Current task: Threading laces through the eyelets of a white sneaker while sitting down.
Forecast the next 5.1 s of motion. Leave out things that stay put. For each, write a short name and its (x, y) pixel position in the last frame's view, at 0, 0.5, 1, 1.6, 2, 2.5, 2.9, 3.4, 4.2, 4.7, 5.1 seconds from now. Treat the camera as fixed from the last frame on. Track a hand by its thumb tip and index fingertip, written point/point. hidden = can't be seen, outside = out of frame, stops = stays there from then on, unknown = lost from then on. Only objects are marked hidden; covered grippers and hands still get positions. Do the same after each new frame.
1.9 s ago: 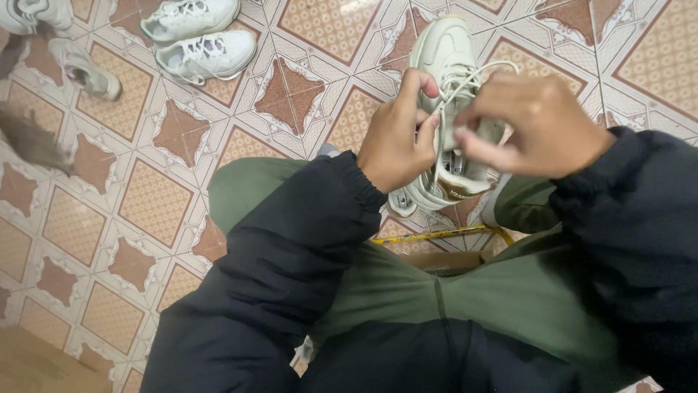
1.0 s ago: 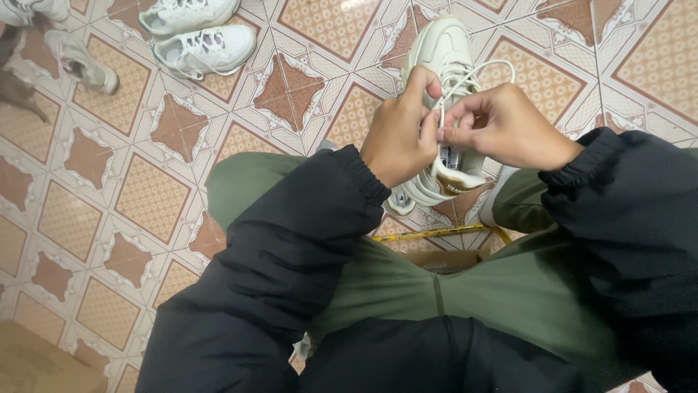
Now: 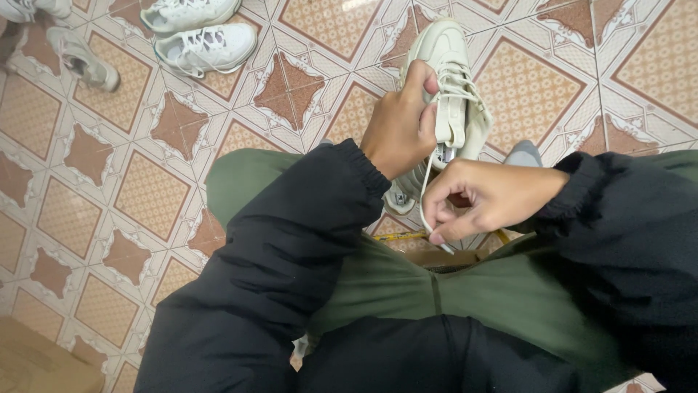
cream white chunky sneaker: (447, 104) (449, 104) (453, 78) (475, 66) (462, 61) (448, 90) (433, 128) (439, 146) (442, 140) (449, 143) (448, 144)
cream white shoelace: (449, 100) (451, 100) (450, 51) (459, 38) (448, 42) (426, 64) (399, 87) (387, 113) (451, 118) stops
left hand: (424, 109)/(432, 93) (430, 110)/(433, 95) (424, 87)/(418, 85) (422, 59)/(424, 59) (423, 46)/(426, 42) (402, 34)/(424, 45) (361, 14)/(388, 19) (270, 2)/(301, 3) (451, 122)/(458, 118) (451, 118)/(447, 126) (447, 117)/(444, 121)
right hand: (428, 244)/(445, 243) (422, 249)/(437, 249) (490, 83)/(529, 75) (502, 68)/(531, 100) (499, 76)/(517, 102) (478, 91)/(499, 115) (452, 125)/(464, 140) (451, 138)/(474, 154) (469, 126)/(496, 148) (472, 130)/(490, 154) (473, 133)/(483, 162)

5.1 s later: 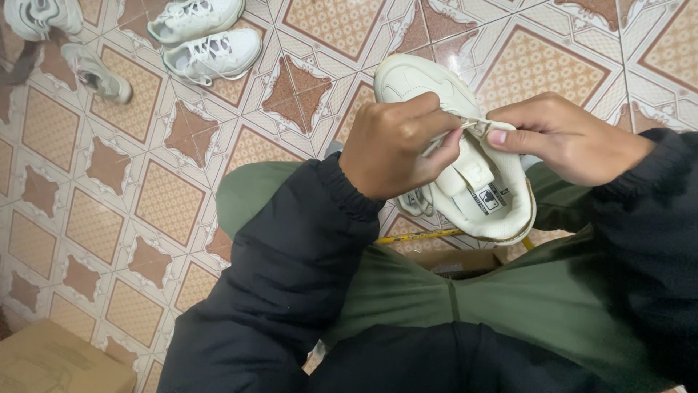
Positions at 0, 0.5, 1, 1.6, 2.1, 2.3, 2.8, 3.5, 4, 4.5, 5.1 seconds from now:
cream white chunky sneaker: (458, 151) (459, 156) (459, 162) (467, 171) (470, 173) (471, 177) (462, 177) (457, 156) (462, 163) stops
cream white shoelace: (465, 124) (470, 137) (476, 144) (472, 158) (474, 155) (475, 161) (468, 165) (461, 158) (471, 158) (463, 148) (469, 147)
left hand: (456, 127)/(453, 131) (448, 127)/(440, 143) (457, 121)/(467, 139) (477, 145)/(468, 148) (469, 137)/(464, 153) (475, 142)/(473, 156) (479, 150)/(475, 152) (466, 132)/(472, 135) (471, 137)/(486, 134) (464, 143)/(461, 120) (463, 129)/(470, 125)
right hand: (484, 140)/(496, 168) (482, 153)/(524, 166) (491, 169)/(504, 195) (499, 167)/(547, 176) (498, 170)/(545, 182) (499, 174)/(544, 187) (498, 175)/(545, 184) (499, 137)/(498, 141) (496, 146)/(495, 146) (497, 143)/(496, 143) (500, 146)/(501, 146)

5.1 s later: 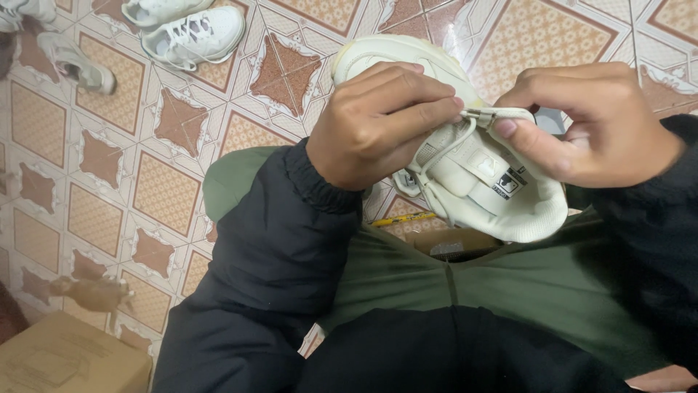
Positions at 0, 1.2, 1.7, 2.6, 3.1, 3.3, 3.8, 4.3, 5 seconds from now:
cream white chunky sneaker: (456, 140) (454, 144) (453, 112) (462, 55) (474, 53) (479, 49) (473, 55) (488, 18) (463, 49)
cream white shoelace: (458, 129) (461, 134) (413, 68) (461, 28) (468, 24) (473, 19) (469, 24) outside (461, 27)
left hand: (452, 109)/(459, 104) (462, 110)/(469, 126) (493, 127)/(489, 137) (506, 184)/(500, 184) (438, 68)/(401, 107) (436, 82)/(409, 111) (461, 106)/(440, 121) (456, 64)/(418, 35) (422, 80)/(421, 36)
right hand: (494, 125)/(496, 124) (474, 132)/(479, 140) (474, 99)/(487, 116) (501, 40)/(502, 58) (513, 40)/(513, 56) (519, 36)/(520, 54) (514, 35)/(514, 55) (542, 14)/(543, 25) (492, 68)/(503, 62)

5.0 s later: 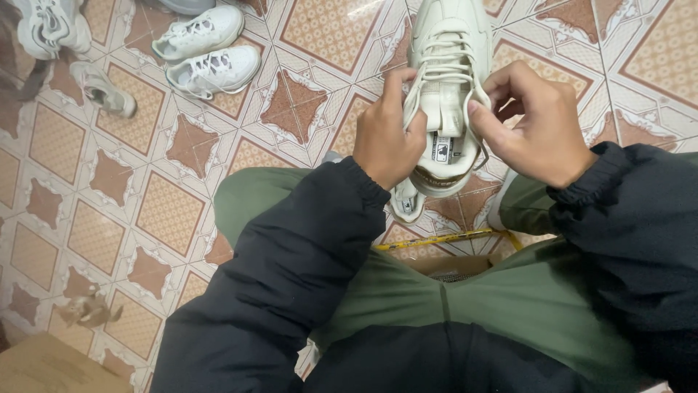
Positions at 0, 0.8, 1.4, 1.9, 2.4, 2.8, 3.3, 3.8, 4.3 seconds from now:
cream white chunky sneaker: (449, 87) (450, 84) (433, 74) (451, 70) (447, 69) (447, 74) (463, 79) (445, 83) (450, 78)
cream white shoelace: (447, 70) (450, 67) (437, 54) (464, 66) (464, 69) (453, 72) (457, 80) (438, 83) (452, 71)
left hand: (416, 112)/(414, 76) (418, 113)/(417, 84) (403, 92)/(402, 68) (428, 101)/(437, 75) (435, 112)/(448, 73) (456, 100)/(433, 68) (442, 106)/(433, 73) (417, 92)/(411, 62) (412, 98)/(418, 70)
right hand: (474, 103)/(483, 99) (473, 104)/(488, 100) (451, 110)/(452, 96) (444, 107)/(451, 87) (456, 105)/(449, 103) (447, 124)/(454, 142) (449, 146)/(459, 156) (485, 164)/(482, 171) (484, 92)/(490, 80)

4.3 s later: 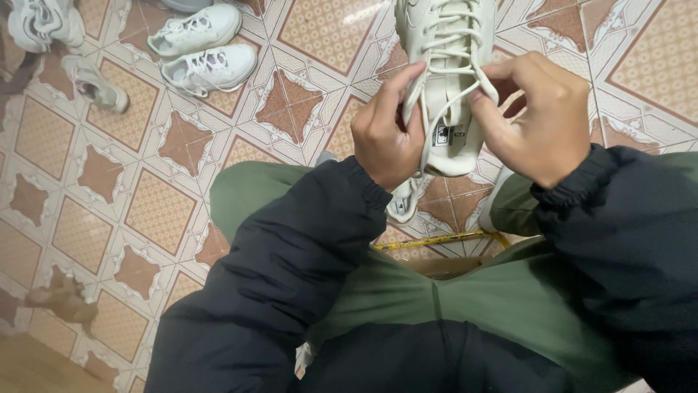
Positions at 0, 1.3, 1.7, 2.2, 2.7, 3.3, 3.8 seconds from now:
cream white chunky sneaker: (447, 74) (452, 88) (445, 90) (446, 91) (444, 92) (446, 92) (439, 100)
cream white shoelace: (449, 68) (440, 78) (440, 80) (445, 85) (448, 87) (444, 88) (440, 92)
left hand: (410, 94)/(417, 66) (430, 98)/(429, 98) (434, 97)/(423, 104) (451, 105)/(437, 113) (463, 115)/(448, 118) (444, 106)/(441, 98) (438, 107)/(434, 110)
right hand: (479, 90)/(486, 78) (486, 91)/(490, 93) (482, 94)/(486, 97) (488, 94)/(492, 101) (496, 97)/(494, 102) (489, 107)/(488, 104) (476, 110)/(478, 109)

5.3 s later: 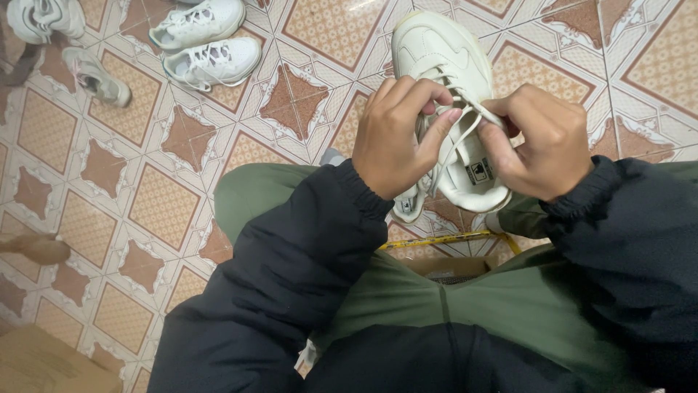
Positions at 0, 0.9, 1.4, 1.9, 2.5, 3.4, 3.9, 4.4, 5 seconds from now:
cream white chunky sneaker: (452, 109) (481, 85) (470, 90) (467, 80) (468, 83) (475, 83) (469, 89) (451, 112) (456, 109)
cream white shoelace: (454, 105) (473, 73) (476, 84) (477, 80) (464, 74) (472, 72) (463, 79) (457, 86) (470, 97)
left hand: (456, 111)/(446, 108) (450, 147)/(440, 112) (481, 171)/(475, 145) (499, 204)/(494, 178) (437, 85)/(430, 51) (440, 84)/(439, 70) (453, 116)/(422, 131) (444, 104)/(421, 128) (456, 127)/(442, 135)
right hand: (488, 117)/(491, 116) (522, 77)/(526, 80) (522, 81)/(523, 85) (522, 85)/(522, 83) (518, 93)/(520, 85) (523, 95)/(526, 87) (512, 97)/(515, 92) (496, 94)/(500, 95) (481, 95)/(476, 88)

